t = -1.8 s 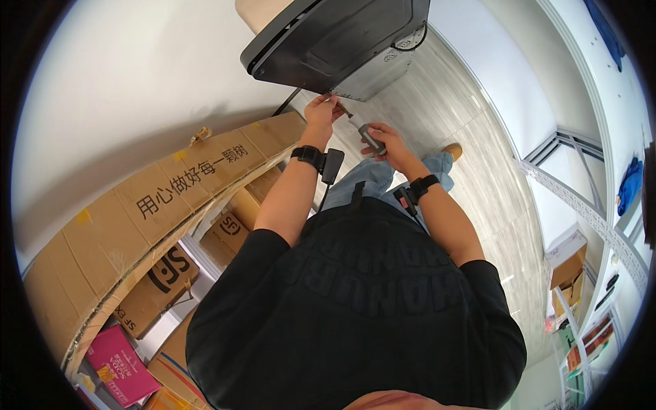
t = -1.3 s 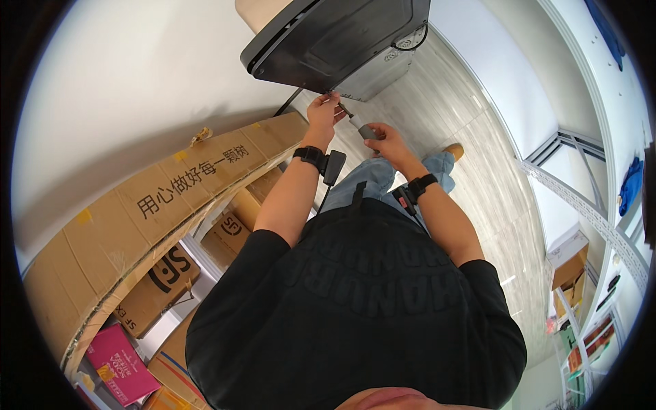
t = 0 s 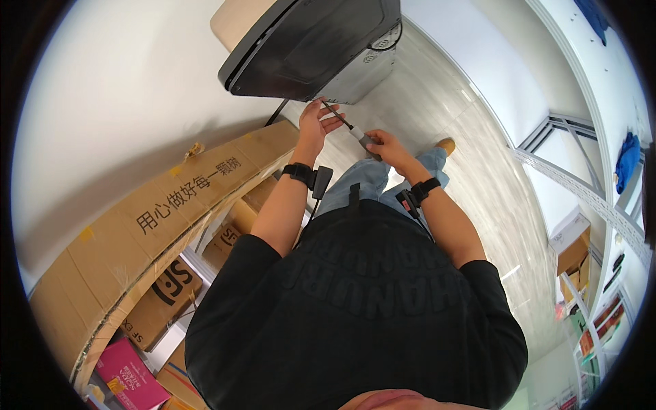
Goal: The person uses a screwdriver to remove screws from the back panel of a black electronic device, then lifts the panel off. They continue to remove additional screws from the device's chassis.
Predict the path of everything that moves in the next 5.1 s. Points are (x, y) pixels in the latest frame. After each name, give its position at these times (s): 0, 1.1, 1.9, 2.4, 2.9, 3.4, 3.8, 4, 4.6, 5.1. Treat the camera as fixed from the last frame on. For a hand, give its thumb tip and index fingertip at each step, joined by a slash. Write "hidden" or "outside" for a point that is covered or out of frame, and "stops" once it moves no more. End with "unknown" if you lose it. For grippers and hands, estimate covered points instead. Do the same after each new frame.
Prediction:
gray-handled screwdriver: (358, 134) (561, 121) (583, 89) (510, 56) (436, 44) (431, 40) (432, 38) (430, 37) stops
small metal screw: (322, 99) (565, 43) (572, 23) stops
left hand: (317, 101)/(325, 99) (551, 37)/(549, 38) (561, 29)/(564, 26) (456, 18)/(463, 17) (393, 12)/(399, 8) (390, 8)/(397, 6) (390, 7)/(396, 5) (388, 7)/(395, 4) (388, 7)/(394, 4) (398, 6)/(395, 6)
right hand: (367, 146)/(364, 137) (565, 133)/(559, 123) (589, 100)/(581, 92) (524, 66)/(509, 63) (459, 52)/(448, 51) (454, 48)/(443, 47) (456, 46)/(444, 45) (453, 44)/(443, 43) (448, 48)/(442, 44) (442, 55)/(445, 39)

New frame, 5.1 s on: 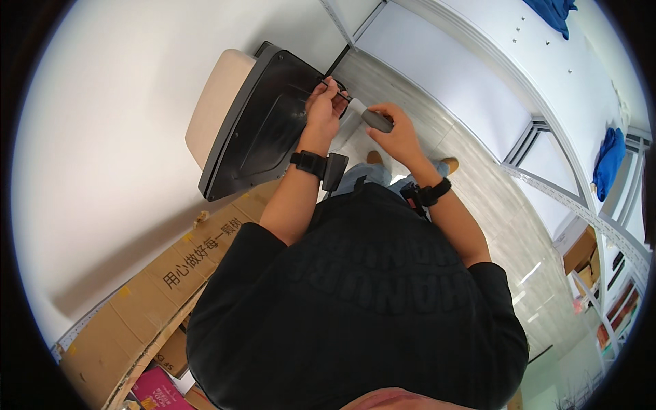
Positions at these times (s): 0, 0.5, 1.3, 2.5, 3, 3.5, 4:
gray-handled screwdriver: (360, 108) (360, 108) (360, 109) (362, 110) (364, 110) (363, 113) (381, 124)
right hand: (370, 128)/(372, 110) (370, 128)/(373, 112) (370, 131)/(373, 112) (380, 121)/(374, 115) (375, 129)/(378, 108) (380, 122)/(372, 116) (400, 131)/(390, 124)

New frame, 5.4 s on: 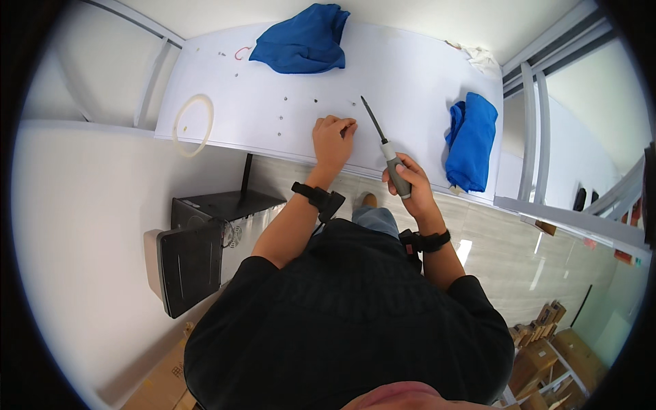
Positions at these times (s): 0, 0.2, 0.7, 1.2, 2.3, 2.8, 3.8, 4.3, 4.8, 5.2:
gray-handled screwdriver: (390, 153) (387, 148) (343, 148) (212, 238) (179, 236) (180, 222) (159, 159) (170, 22) (251, 43) (268, 46)
black plastic back panel: (193, 266) (193, 266) (193, 266) (196, 257) (200, 264) (201, 262) (190, 226) (165, 130) (191, 90) (211, 87)
small metal screw: (355, 122) (354, 121) (335, 134) (314, 149) stops
left hand: (353, 126)/(353, 122) (353, 125)/(353, 120) (291, 157)/(289, 153) (184, 307)/(178, 308) (186, 308)/(184, 308) (187, 306)/(186, 306) (195, 276)/(195, 269) (170, 215)/(178, 205) (180, 156)/(192, 153) (199, 144)/(206, 147)
right hand: (399, 164)/(388, 156) (398, 160)/(387, 152) (350, 163)/(342, 147) (216, 249)/(213, 244) (182, 242)/(173, 230) (183, 230)/(175, 219) (156, 168)/(162, 154) (159, 46)/(166, 26) (245, 58)/(250, 53) (268, 59)/(270, 51)

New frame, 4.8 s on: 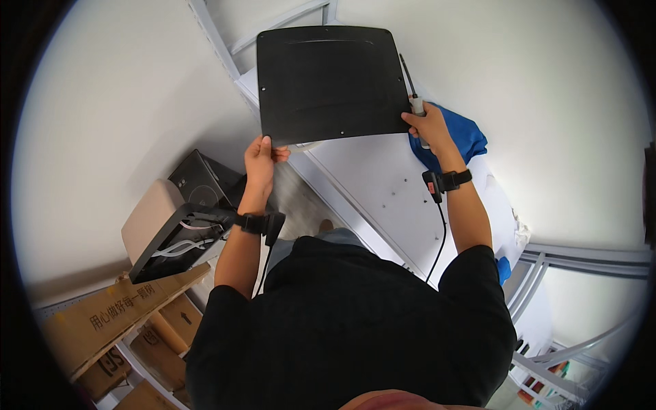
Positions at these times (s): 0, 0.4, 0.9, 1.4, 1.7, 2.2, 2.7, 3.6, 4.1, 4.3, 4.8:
gray-handled screwdriver: (417, 106) (411, 108) (413, 107) (409, 102) (368, 122) (294, 251) (289, 241) (275, 234) stops
black plastic back panel: (330, 84) (337, 92) (341, 92) (335, 92) (326, 108) (326, 108) hidden hidden hidden hidden hidden
left hand: (267, 135)/(279, 141) (285, 134)/(286, 140) (293, 132)/(284, 126) (295, 141)/(271, 130) (289, 172)/(285, 163) (273, 236)/(282, 232) (270, 226)/(276, 222) (258, 224)/(259, 213) stops
right hand: (405, 113)/(407, 110) (403, 119)/(407, 112) (405, 117)/(410, 113) (399, 113)/(406, 103) (365, 149)/(369, 118) (299, 266)/(299, 247) (294, 250)/(290, 238) (288, 248)/(288, 235) (285, 247)/(285, 237) (285, 248)/(285, 238) (282, 250)/(280, 241)

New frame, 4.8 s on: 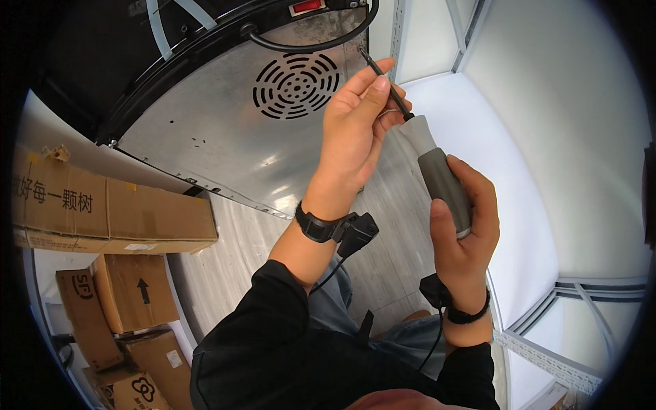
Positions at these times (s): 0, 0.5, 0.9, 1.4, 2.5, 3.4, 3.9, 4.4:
gray-handled screwdriver: (418, 136) (406, 145) (394, 149) stops
left hand: (384, 76)/(396, 64) (394, 96)/(405, 101) (389, 102)/(405, 97) (400, 139)/(410, 108) (400, 144)/(401, 110) (395, 135)/(384, 76) (361, 77)/(384, 62) (355, 45)/(381, 53)
right hand: (436, 205)/(449, 165) (413, 210)/(433, 156) (398, 197)/(408, 161) (410, 186)/(398, 161) (397, 184)/(396, 163) (393, 191)/(398, 163) (398, 191)/(401, 165) (401, 188)/(401, 164)

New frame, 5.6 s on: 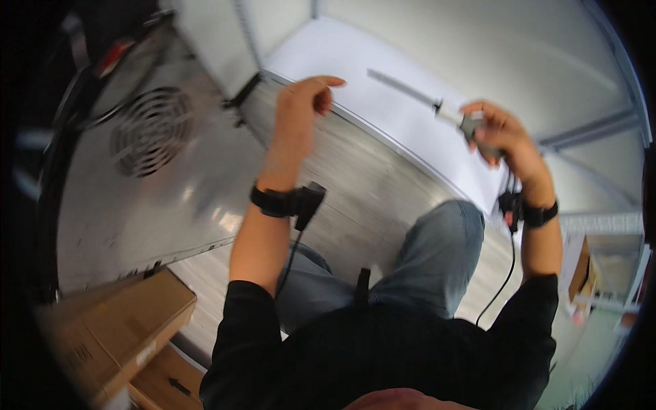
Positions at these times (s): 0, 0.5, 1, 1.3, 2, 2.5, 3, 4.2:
gray-handled screwdriver: (450, 115) (477, 129) (474, 150) (471, 148) (469, 141) (433, 103) (362, 136) (351, 162)
small metal screw: (338, 83) (430, 118) (456, 114) stops
left hand: (323, 83)/(344, 88) (429, 119)/(426, 120) (454, 115)/(453, 116) (454, 115)/(454, 116) (452, 114)/(453, 108) (395, 79)/(398, 77) (284, 84)/(290, 68) (285, 91)/(297, 75)
right hand: (477, 131)/(462, 113) (486, 141)/(479, 135) (477, 160)/(473, 155) (475, 158)/(471, 153) (474, 151)/(469, 146) (454, 115)/(439, 108) (408, 166)/(381, 141) (383, 204)/(369, 173)

